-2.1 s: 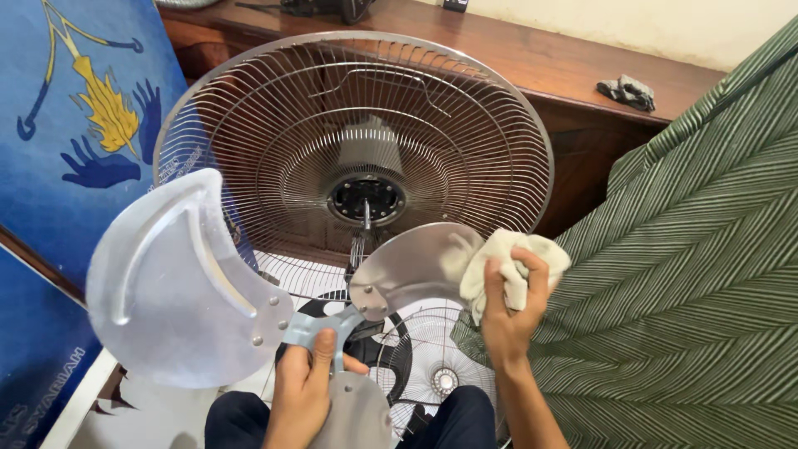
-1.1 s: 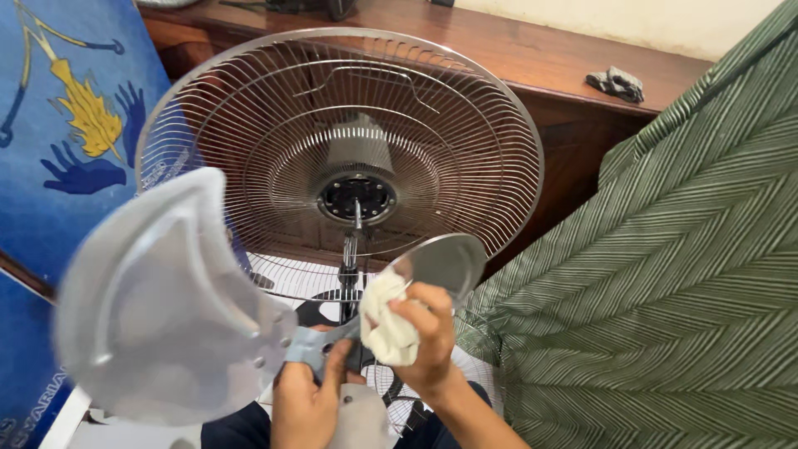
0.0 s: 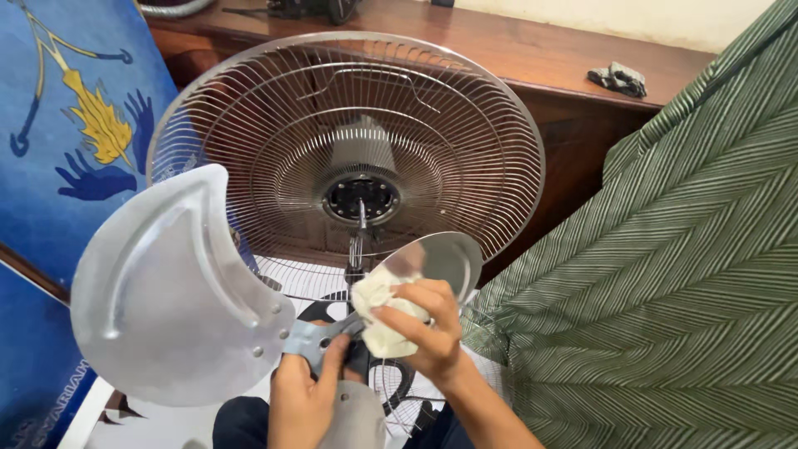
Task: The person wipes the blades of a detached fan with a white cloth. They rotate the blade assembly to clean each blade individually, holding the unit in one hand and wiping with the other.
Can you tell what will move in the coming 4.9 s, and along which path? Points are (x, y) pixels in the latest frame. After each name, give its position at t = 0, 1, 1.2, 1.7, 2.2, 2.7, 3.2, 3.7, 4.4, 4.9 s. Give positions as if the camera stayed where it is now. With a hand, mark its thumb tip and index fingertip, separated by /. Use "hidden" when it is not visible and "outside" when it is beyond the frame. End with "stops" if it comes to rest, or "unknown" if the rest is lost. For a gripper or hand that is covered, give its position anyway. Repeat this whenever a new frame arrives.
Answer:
silver three-blade fan propeller: (322, 343) (288, 350) (284, 355) (323, 367) (325, 363) (326, 363) (328, 357) (310, 360) (320, 363) (318, 366)
white cloth: (387, 312) (460, 294) (505, 273) (372, 341) (372, 335) (383, 336) (403, 316) (398, 320) (407, 293) (390, 317)
left hand: (341, 341)/(331, 327) (307, 348)/(301, 335) (304, 350)/(293, 341) (341, 368)/(337, 349) (348, 365)/(337, 345) (350, 365)/(333, 343) (354, 356)/(340, 341) (334, 355)/(322, 347) (345, 364)/(334, 352) (340, 362)/(324, 348)
right hand: (373, 327)/(382, 311) (443, 295)/(464, 281) (501, 265)/(527, 253) (362, 350)/(364, 327) (364, 335)/(371, 314) (371, 327)/(382, 312) (377, 315)/(410, 294) (382, 322)/(397, 305) (380, 290)/(417, 268) (374, 318)/(395, 297)

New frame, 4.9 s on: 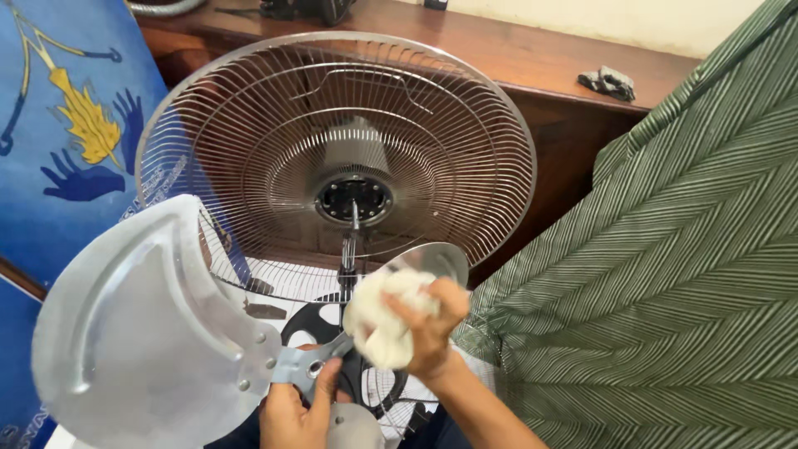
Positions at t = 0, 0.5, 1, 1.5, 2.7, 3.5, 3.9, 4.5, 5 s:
white cloth: (385, 318) (376, 321) (367, 328) (381, 324) (373, 326) (447, 259) (451, 253) (433, 273) (456, 267)
right hand: (369, 319)/(391, 298) (369, 325)/(379, 307) (344, 355)/(357, 323) (360, 328)/(381, 301) (369, 325)/(368, 303) (429, 261)/(456, 246) (426, 260)/(453, 241) (420, 269)/(450, 254) (441, 264)/(468, 249)

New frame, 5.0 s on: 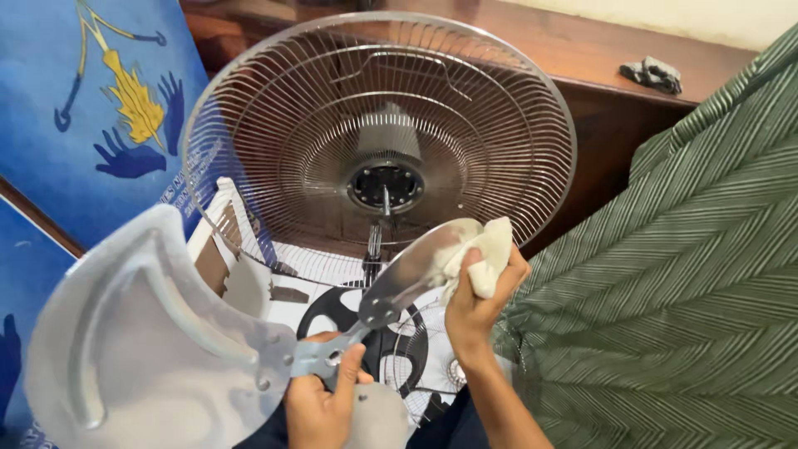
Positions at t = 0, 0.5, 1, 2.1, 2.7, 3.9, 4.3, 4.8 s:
silver three-blade fan propeller: (332, 355) (324, 355) (315, 349) (320, 349) (294, 350) (311, 355) (318, 348) (333, 347)
white cloth: (484, 257) (484, 253) (471, 261) (477, 246) (450, 299) (440, 287) (396, 327) (382, 342)
left hand: (357, 352)/(341, 341) (349, 349)/(334, 336) (338, 346)/(325, 334) (347, 347)/(335, 338) (314, 340)/(307, 331) (331, 347)/(323, 340) (340, 341)/(334, 335) (353, 343)/(353, 334)
right hand: (469, 253)/(497, 239) (469, 248)/(496, 235) (455, 258)/(487, 245) (461, 242)/(497, 224) (430, 293)/(463, 277) (424, 281)/(454, 263) (382, 324)/(398, 295) (367, 346)/(379, 314)

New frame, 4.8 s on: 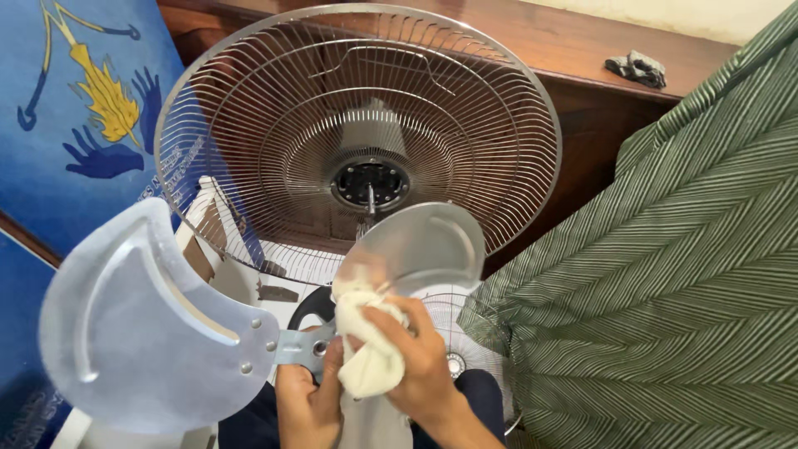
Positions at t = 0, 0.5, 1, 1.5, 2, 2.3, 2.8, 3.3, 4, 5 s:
silver three-blade fan propeller: (319, 348) (319, 349) (334, 349) (338, 351) (347, 364) (337, 360) (324, 363) (323, 362) (327, 365) (324, 356)
white cloth: (369, 343) (394, 335) (404, 322) (438, 287) (439, 305) (412, 300) (456, 260) (396, 297) (373, 339) (391, 296)
left hand: (340, 344)/(340, 335) (341, 343)/(332, 334) (355, 346)/(347, 337) (359, 352)/(349, 341) (369, 368)/(358, 350) (354, 363)/(345, 349) (344, 362)/(336, 350) (343, 364)/(331, 351) (340, 371)/(326, 347) (345, 358)/(332, 340)
right hand: (353, 347)/(366, 314) (388, 332)/(396, 301) (400, 333)/(405, 296) (423, 295)/(434, 265) (406, 302)/(434, 269) (372, 337)/(403, 279) (435, 273)/(464, 233) (368, 332)/(374, 288) (346, 386)/(336, 346) (367, 337)/(389, 267)

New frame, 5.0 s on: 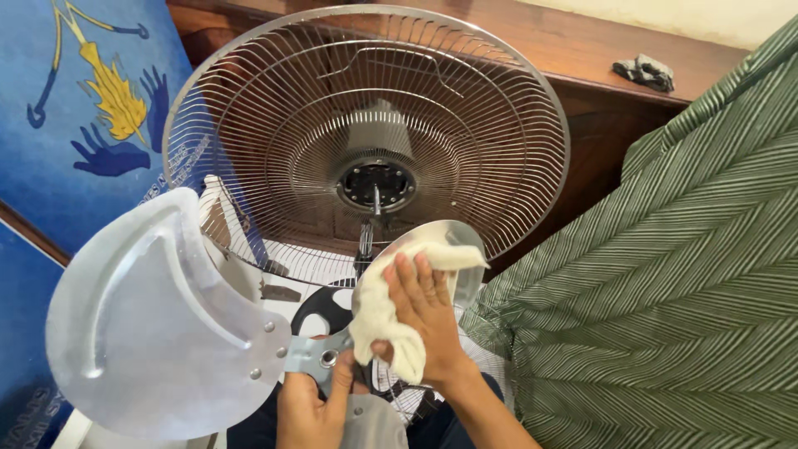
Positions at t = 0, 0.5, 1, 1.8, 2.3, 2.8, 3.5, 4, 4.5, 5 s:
silver three-blade fan propeller: (328, 358) (332, 361) (348, 372) (341, 370) (326, 358) (339, 369) (322, 354) (322, 371) (311, 376) (301, 373)
white cloth: (397, 299) (383, 321) (418, 292) (420, 285) (374, 340) (425, 265) (383, 315) (425, 273) (460, 295) (486, 297)
left hand: (349, 360)/(336, 342) (356, 369)/(338, 342) (370, 381)/(356, 355) (350, 376)/(354, 365) (326, 355)/(331, 343) (343, 372)/(342, 355) (326, 358)/(325, 340) (325, 374)/(329, 363) (316, 376)/(318, 363) (306, 374)/(310, 359)
right hand: (371, 340)/(394, 270) (351, 365)/(386, 280) (390, 330)/(421, 256) (396, 315)/(432, 243) (350, 387)/(364, 312) (403, 292)/(447, 231) (362, 356)/(376, 289) (411, 279)/(424, 261) (446, 311)/(446, 286) (468, 308)/(463, 286)

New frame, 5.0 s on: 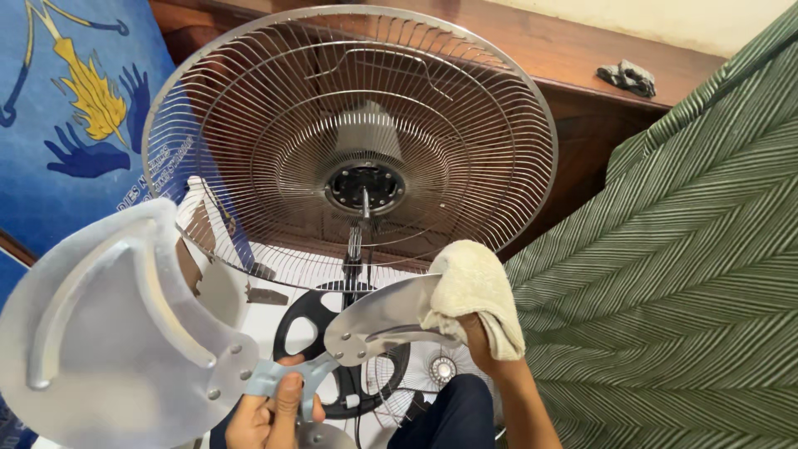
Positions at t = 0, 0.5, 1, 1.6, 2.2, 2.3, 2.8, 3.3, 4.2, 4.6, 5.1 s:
silver three-blade fan propeller: (287, 378) (272, 371) (282, 369) (276, 368) (268, 387) (261, 388) (205, 396) (175, 306) (271, 301) (259, 309) (256, 315)
white cloth: (474, 297) (471, 286) (492, 295) (500, 362) (525, 376) (528, 378) (547, 329) (560, 338) (379, 267) (345, 319) (339, 323)
left hand: (292, 378)/(296, 363) (275, 369)/(281, 355) (286, 367)/(295, 352) (274, 361)/(278, 348) (214, 408)/(268, 372) (229, 400)/(262, 374) (209, 410)/(189, 377) (235, 317)/(180, 250) (260, 308)/(322, 258) (236, 314)/(319, 259) (265, 298)/(315, 264)
right hand: (456, 308)/(450, 286) (465, 286)/(455, 271) (477, 302)/(467, 287) (441, 326)/(457, 318) (456, 315)/(478, 305) (469, 313)/(492, 303) (484, 308)/(517, 296) (509, 339)/(561, 328) (375, 288)/(407, 241) (347, 337)/(365, 301) (342, 347)/(356, 303)

